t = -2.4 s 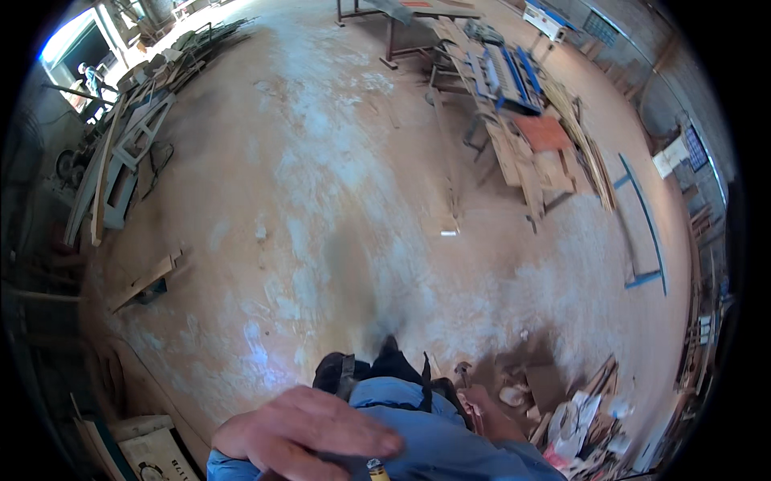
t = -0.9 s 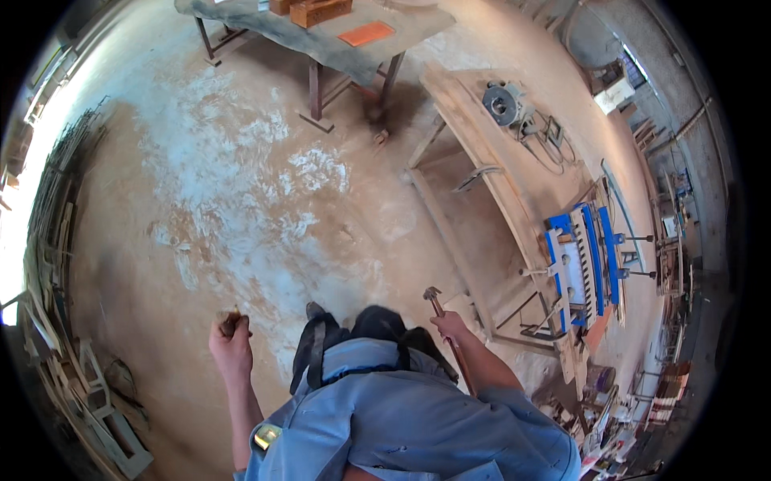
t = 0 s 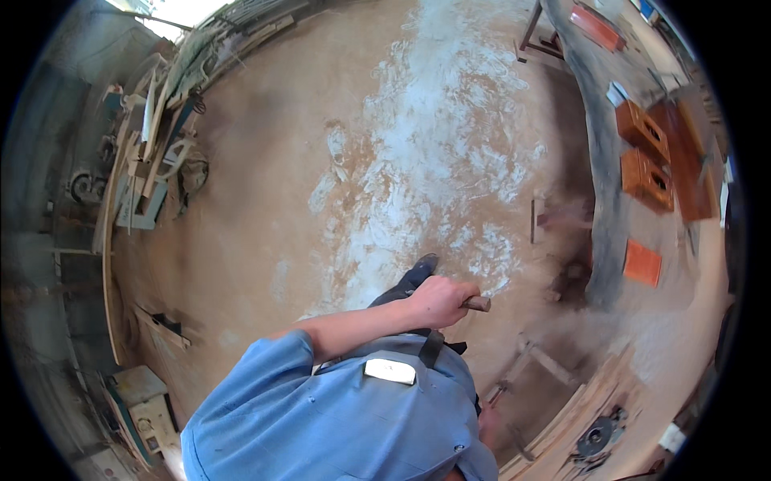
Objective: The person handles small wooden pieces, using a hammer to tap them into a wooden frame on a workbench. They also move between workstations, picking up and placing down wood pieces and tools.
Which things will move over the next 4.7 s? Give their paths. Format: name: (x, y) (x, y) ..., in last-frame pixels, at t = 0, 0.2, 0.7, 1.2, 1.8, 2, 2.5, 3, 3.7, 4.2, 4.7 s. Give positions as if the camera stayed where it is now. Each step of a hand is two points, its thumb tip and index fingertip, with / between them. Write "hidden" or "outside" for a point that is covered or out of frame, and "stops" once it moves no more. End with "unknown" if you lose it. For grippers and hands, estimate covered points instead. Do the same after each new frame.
claw hammer with wooden handle: (492, 400) (488, 400) (476, 397) (470, 404) (545, 382) (574, 360) (613, 246) (617, 104) (618, 89) (623, 76) (624, 73)
chisel with wooden handle: (473, 303) (485, 258) (494, 227) (588, 231) (627, 227) (609, 227) (550, 130) (472, 31) outside outside (569, 2)
small brass-colored cylinder: hidden hidden (519, 231) (606, 245) hidden hidden hidden (491, 27) outside outside (579, 5)
left hand: (462, 309)/(470, 299) (480, 264)/(486, 252) (496, 236)/(496, 230) (589, 239)/(585, 233) (628, 235)/(628, 232) (609, 228)/(608, 224) (554, 135)/(549, 134) (479, 35)/(479, 37) outside outside (571, 4)/(570, 6)
right hand: (482, 401)/(482, 406) (486, 389)/(483, 395) (474, 378)/(469, 384) (474, 387)/(466, 392) (532, 373)/(525, 379) (563, 353)/(558, 359) (598, 240)/(593, 252) (609, 93)/(611, 102) (618, 89)/(621, 99) (615, 84)/(625, 91) (586, 56)/(591, 63)

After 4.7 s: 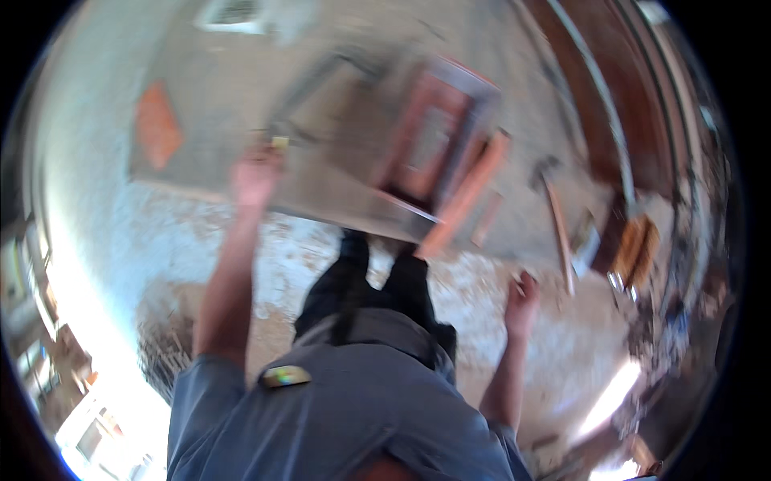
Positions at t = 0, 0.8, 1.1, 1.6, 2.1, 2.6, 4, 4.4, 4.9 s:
chisel with wooden handle: (258, 154) (190, 183) (256, 192) (519, 232) (582, 266) (602, 245) (577, 201) (572, 198) (564, 184)
orange lacquered wooden panel: (465, 196) (465, 196) (465, 196) (465, 196) (478, 180) (454, 181) (435, 222) (435, 221) (432, 228)
thin reddish wooden trim strip: (502, 135) (502, 135) (502, 135) (502, 135) (505, 143) (489, 152) (494, 179) (496, 178) hidden
small brass-colored cylinder: (279, 142) (253, 149) stops
left hand: (269, 154)/(270, 152) (202, 163)/(201, 158) (276, 185)/(274, 173) (518, 246)/(523, 205) (519, 204)/(522, 166) (486, 180)/(490, 166) (501, 202)/(491, 194) (489, 201)/(492, 188) (514, 188)/(513, 173)
right hand: (513, 282)/(521, 271) (507, 282)/(515, 273) (512, 287)/(520, 280) (530, 289)/(532, 275) (586, 266)/(585, 255) (599, 246)/(608, 233) (583, 203)/(586, 188) (567, 201)/(571, 186) (554, 192)/(555, 179)

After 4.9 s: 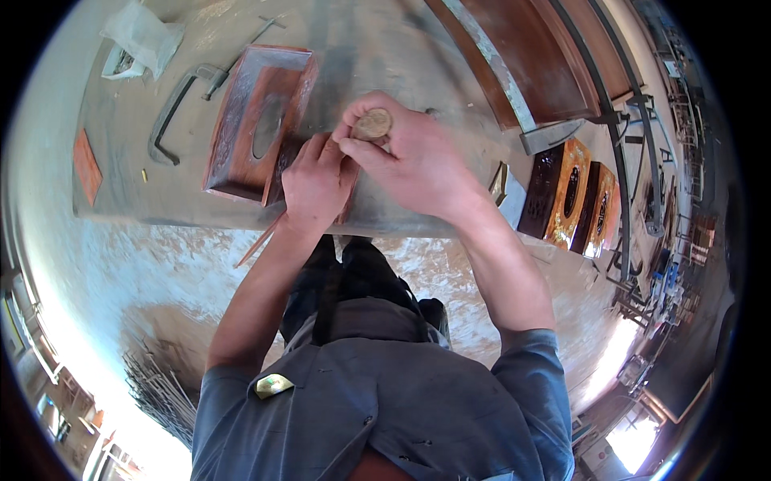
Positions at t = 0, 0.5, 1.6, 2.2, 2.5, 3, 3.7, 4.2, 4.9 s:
claw hammer with wooden handle: hidden (456, 185) (443, 173) (446, 157) (443, 162) (438, 162) (459, 193) (463, 217) (463, 217)
chisel with wooden handle: (369, 129) (328, 126) (311, 137) (314, 122) (316, 125) (320, 129) (291, 146) (370, 206) (416, 196)
orange lacquered wooden panel: (287, 216) (286, 208) (288, 193) (288, 193) (289, 194) (291, 195) (294, 197) (289, 208) (292, 201)
thin reddish wooden trim strip: hidden hidden hidden (337, 147) (338, 147) (339, 148) (396, 105) stops
left hand: (352, 154)/(343, 139) (347, 147)/(345, 139) (327, 135)/(330, 127) (323, 139)/(329, 123) (328, 138)/(333, 124) (335, 137)/(331, 138) (334, 144)/(335, 136) (355, 177)/(367, 164) (302, 205)/(296, 185)
right hand: (350, 143)/(355, 127) (433, 184)/(448, 157) (452, 209)/(455, 147) (461, 207)/(466, 146) (456, 205)/(461, 146) (458, 206)/(467, 156) (456, 220)/(470, 213) (430, 205)/(395, 212) (408, 221)/(413, 213)

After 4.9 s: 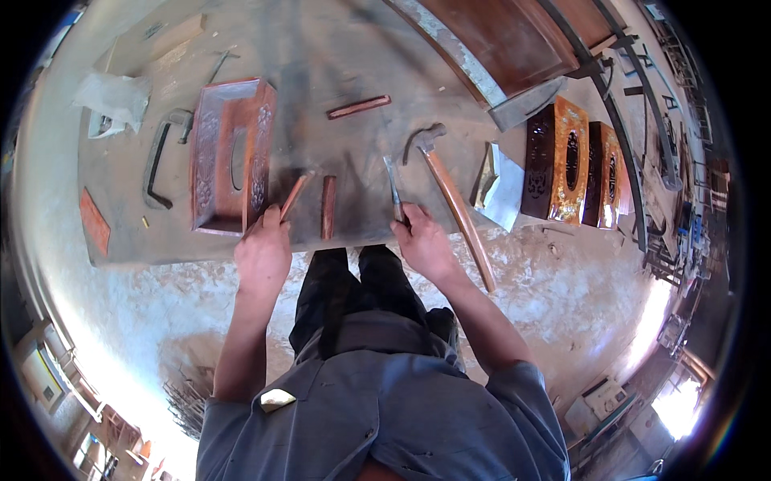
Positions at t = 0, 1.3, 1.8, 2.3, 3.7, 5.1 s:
orange lacquered wooden panel: (279, 222) (141, 234) (110, 222) stops
orange lacquered wooden panel: (629, 188) (629, 188) (629, 188) (629, 188) (632, 185) (328, 363)
left hand: (285, 226)/(275, 208) (112, 233)/(117, 230) (96, 230)/(94, 225) (300, 278)/(303, 259) (462, 313)/(452, 300) (318, 370)/(307, 357)
right hand: (396, 224)/(401, 214) (422, 252)/(441, 231) (431, 309)/(446, 301) (478, 331)/(484, 323) (617, 203)/(612, 202) (449, 328)/(446, 314)

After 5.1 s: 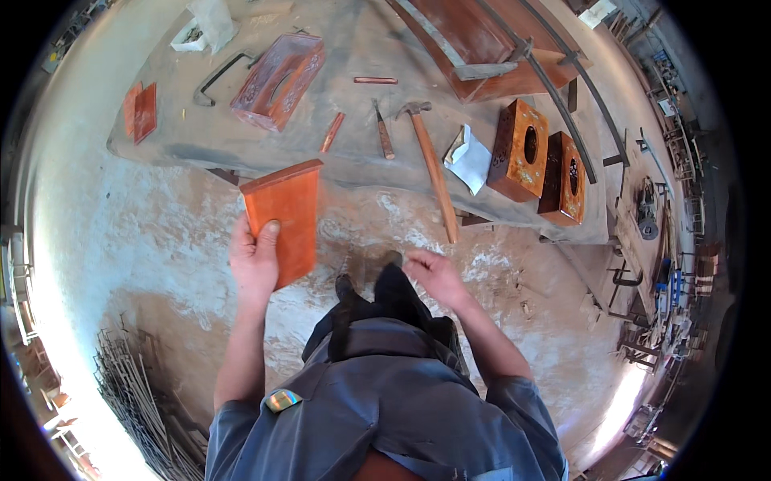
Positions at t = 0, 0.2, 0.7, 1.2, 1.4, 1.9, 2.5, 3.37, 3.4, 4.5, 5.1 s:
claw hammer with wooden handle: (432, 165) (432, 165) (432, 165) (432, 165) (432, 165) (432, 165) (432, 165) (432, 165) (432, 165) (406, 80) (378, 47)
chisel with wooden handle: (383, 132) (383, 132) (379, 131) (401, 89) (388, 77) (371, 71) (363, 67) (327, 62) (326, 61) (312, 69) (321, 72)
orange lacquered wooden panel: (284, 224) (272, 199) (283, 138) (285, 127) (285, 126) (286, 125) (285, 124) (286, 114) (287, 114) (289, 123) (289, 125)
left hand: (273, 225)/(269, 209) (260, 206)/(255, 191) (295, 131)/(295, 119) (309, 118)/(308, 110) (310, 122)/(310, 112) (314, 124)/(313, 114) (315, 124)/(314, 114) (325, 90)/(322, 88) stops
right hand: (408, 263)/(406, 253) (401, 196)/(397, 184) (393, 153)/(381, 147) (396, 106)/(395, 91) (388, 96)/(390, 80) (378, 84)/(377, 71) (364, 80)/(363, 68) (327, 65)/(336, 61) (332, 66)/(341, 60) (406, 98)/(416, 77) (397, 69)/(399, 42)

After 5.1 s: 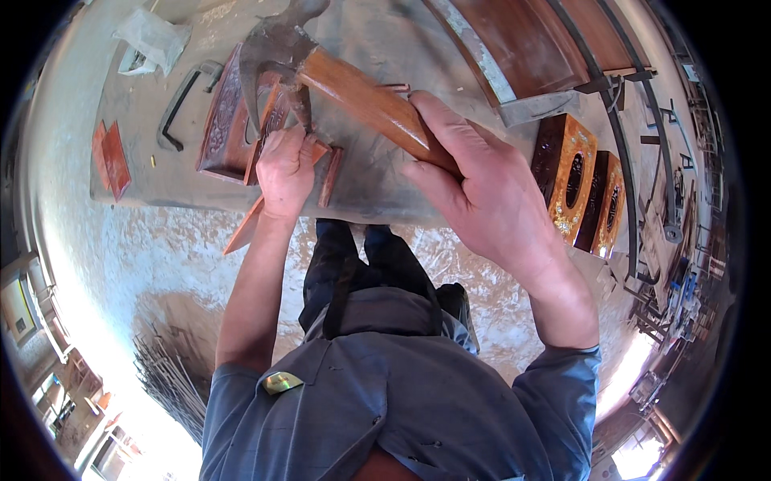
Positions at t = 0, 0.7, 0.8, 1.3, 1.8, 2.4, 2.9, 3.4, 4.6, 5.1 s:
claw hammer with wooden handle: (383, 115) (386, 123) (387, 112) (385, 121) (397, 94) (403, 97) (392, 118) (384, 124) (402, 100) (410, 102)
chisel with wooden handle: (301, 108) (302, 116) (303, 110) (301, 117) (304, 107) (308, 109) (305, 114) (299, 120) (289, 108) (284, 104)
right hand: (419, 169)/(422, 104) (423, 171)/(423, 102) (424, 168)/(427, 95) (425, 166)/(426, 101) (422, 164)/(429, 99) (426, 160)/(434, 93) (428, 167)/(428, 105) (422, 168)/(423, 108) (427, 155)/(433, 96) (431, 154)/(439, 96)

